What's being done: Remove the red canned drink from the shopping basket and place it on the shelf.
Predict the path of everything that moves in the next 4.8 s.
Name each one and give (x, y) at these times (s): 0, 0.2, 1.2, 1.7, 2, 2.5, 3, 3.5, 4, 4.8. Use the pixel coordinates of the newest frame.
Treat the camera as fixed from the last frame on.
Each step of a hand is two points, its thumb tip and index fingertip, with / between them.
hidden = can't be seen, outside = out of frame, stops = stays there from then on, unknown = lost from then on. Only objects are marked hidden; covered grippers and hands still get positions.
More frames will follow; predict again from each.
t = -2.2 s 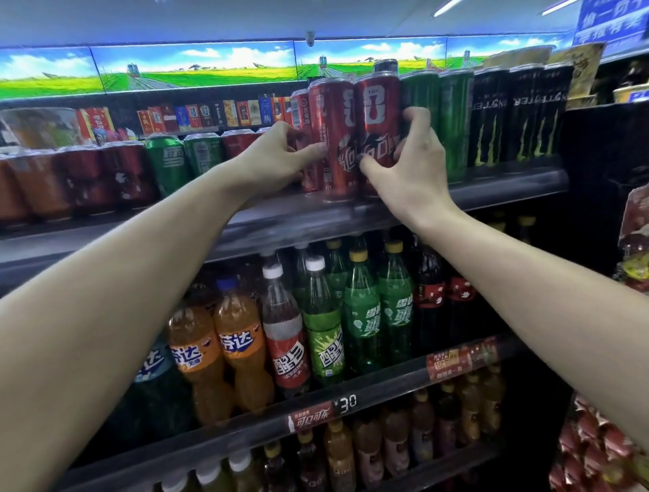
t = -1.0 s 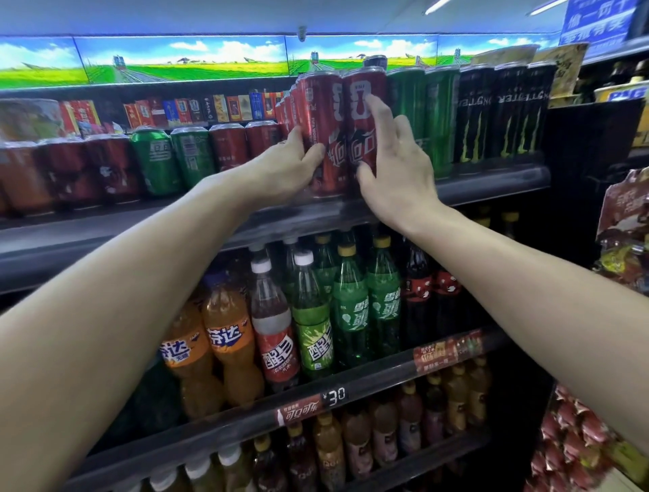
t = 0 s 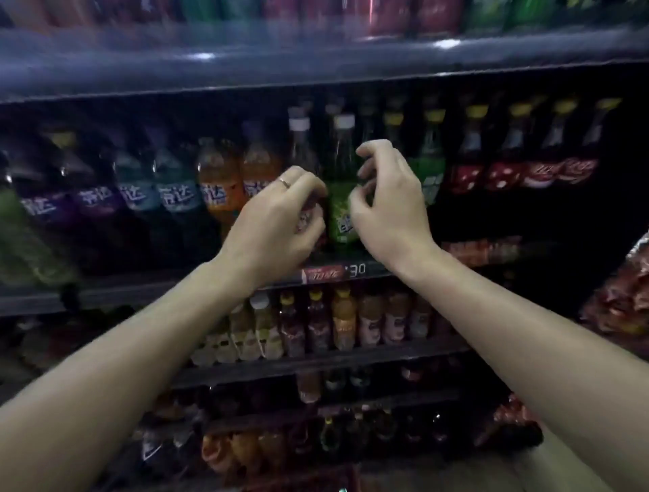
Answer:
left hand: (316, 210)/(320, 196) (296, 328)/(299, 315) outside outside outside outside outside outside outside outside/(263, 442)
right hand: (359, 190)/(357, 156) (320, 304)/(320, 288) outside outside outside outside outside outside outside (274, 477)/(278, 454)

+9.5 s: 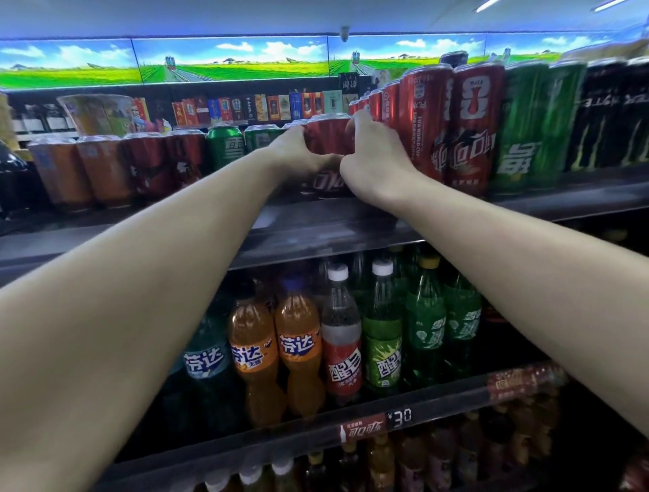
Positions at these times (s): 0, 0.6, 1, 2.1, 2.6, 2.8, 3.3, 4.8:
left hand: (348, 158)/(326, 150) (308, 177)/(308, 182) (306, 183)/(307, 163) (313, 187)/(311, 187) (309, 187)/(307, 185) (298, 183)/(299, 187) (277, 171)/(279, 164) outside
right hand: (356, 158)/(352, 129) (340, 167)/(335, 157) (334, 170)/(338, 157) (339, 175)/(340, 183) (336, 168)/(346, 163) (314, 170)/(325, 183) (314, 166)/(331, 190) outside

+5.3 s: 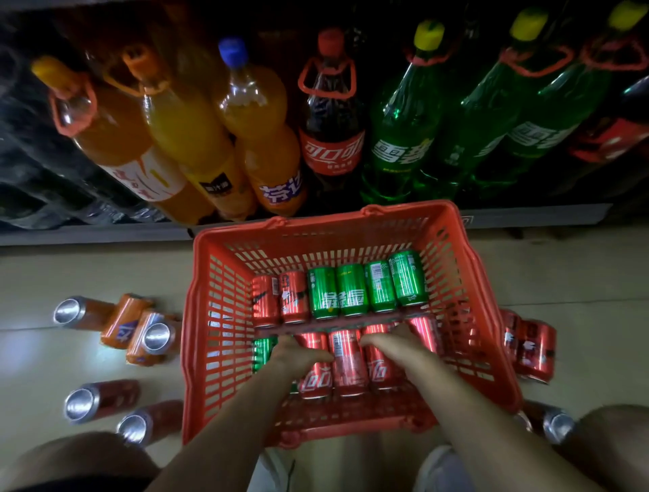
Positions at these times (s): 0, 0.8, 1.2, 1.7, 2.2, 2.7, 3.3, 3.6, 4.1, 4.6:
bunch of three red cola cans: (348, 360) (353, 355) (347, 350) outside hidden hidden hidden hidden hidden hidden
left hand: (334, 364)/(310, 355) (351, 347)/(337, 329) (349, 331)/(341, 332) unknown
right hand: (351, 345)/(381, 333) (353, 338)/(349, 343) (347, 338)/(347, 336) outside unknown

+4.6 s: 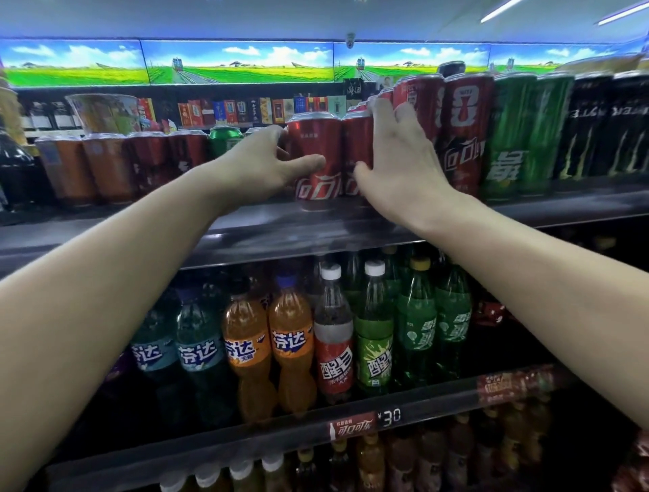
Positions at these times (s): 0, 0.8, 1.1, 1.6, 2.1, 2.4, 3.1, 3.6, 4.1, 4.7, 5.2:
bunch of three red cola cans: (337, 160) (336, 158) (335, 160) (334, 157) (338, 159) (340, 160) (338, 178) stops
left hand: (326, 161)/(314, 157) (345, 156)/(317, 149) (346, 158)/(309, 153) (319, 184)/(309, 174) (315, 163)/(290, 146) (322, 162)/(297, 148) (321, 406)/(315, 388) outside outside outside outside
right hand: (369, 161)/(370, 107) (370, 173)/(368, 107) (361, 174)/(362, 111) (345, 159)/(360, 111) (374, 170)/(370, 106) (381, 174)/(369, 98) (360, 423)/(358, 403) outside outside outside outside

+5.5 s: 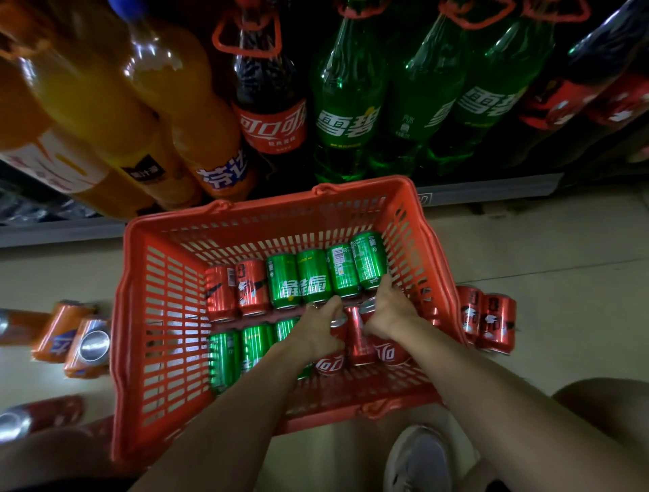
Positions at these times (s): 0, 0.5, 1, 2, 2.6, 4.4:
left hand: (340, 346)/(336, 317) (353, 328)/(340, 313) (362, 306)/(351, 311) unknown
right hand: (368, 330)/(386, 282) (354, 337)/(363, 314) (345, 300)/(362, 309) outside unknown

